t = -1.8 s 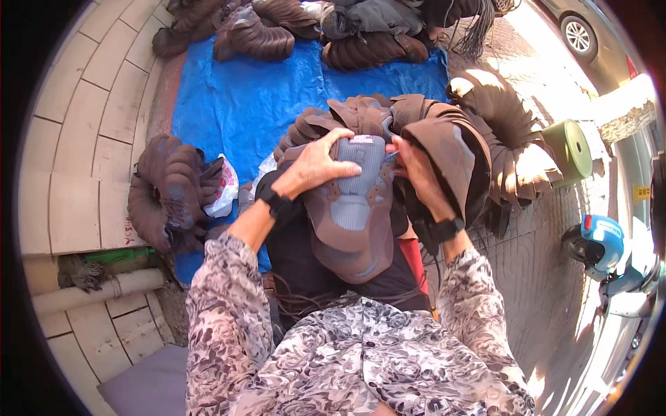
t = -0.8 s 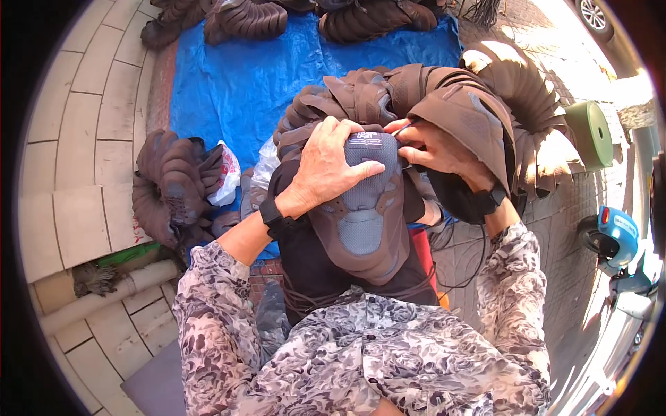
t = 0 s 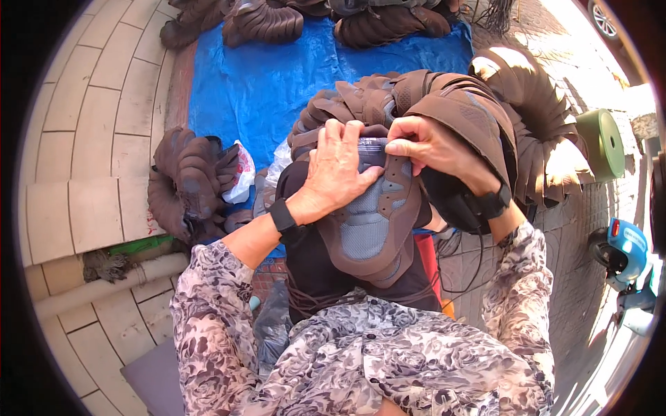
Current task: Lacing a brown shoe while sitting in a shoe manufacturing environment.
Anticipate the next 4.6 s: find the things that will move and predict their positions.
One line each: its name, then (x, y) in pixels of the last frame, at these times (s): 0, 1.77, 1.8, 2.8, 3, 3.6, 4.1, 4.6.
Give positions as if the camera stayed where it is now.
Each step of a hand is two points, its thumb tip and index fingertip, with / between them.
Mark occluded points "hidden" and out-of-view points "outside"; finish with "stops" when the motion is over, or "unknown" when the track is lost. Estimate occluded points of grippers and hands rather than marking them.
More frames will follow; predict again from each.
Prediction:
brown shoe upper with grey tongue: (366, 213) (336, 209) (337, 211) (347, 213) (346, 215) (337, 211) stops
brown shoelace: hidden hidden hidden hidden hidden (402, 281) (387, 272) (412, 243)
curved stack of brown shoe uppers: (411, 96) (350, 99) stops
left hand: (374, 169)/(362, 128) (311, 145)/(308, 126) (322, 150)/(318, 129) (305, 157)/(315, 149) (307, 177)/(306, 158) (362, 344)/(378, 329) (370, 282)/(382, 264) (298, 273)/(293, 218)
right hand: (386, 148)/(390, 152) (335, 168)/(337, 148) (338, 166)/(339, 146) (325, 183)/(311, 162) (326, 192)/(307, 172) (408, 282)/(406, 273) (398, 274)/(398, 267) (421, 248)/(413, 239)

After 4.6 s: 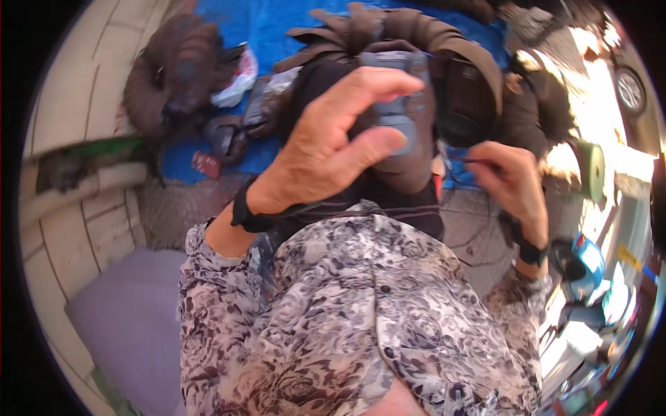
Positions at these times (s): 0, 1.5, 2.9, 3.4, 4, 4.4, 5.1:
brown shoelace: (468, 161) (393, 117) (396, 120) (393, 119) (384, 117) (383, 117) (372, 117)
left hand: (400, 141)/(408, 81) (378, 124)/(382, 112) (380, 131)/(388, 115) (380, 130)/(387, 114) (376, 128)/(379, 112) (377, 122)/(377, 110) (233, 127)/(230, 117)
right hand: (475, 168)/(471, 157) (405, 123)/(406, 115) (405, 122)/(407, 118) (403, 122)/(405, 117) (394, 119)/(398, 112) (391, 118)/(394, 113) (405, 120)/(414, 118)

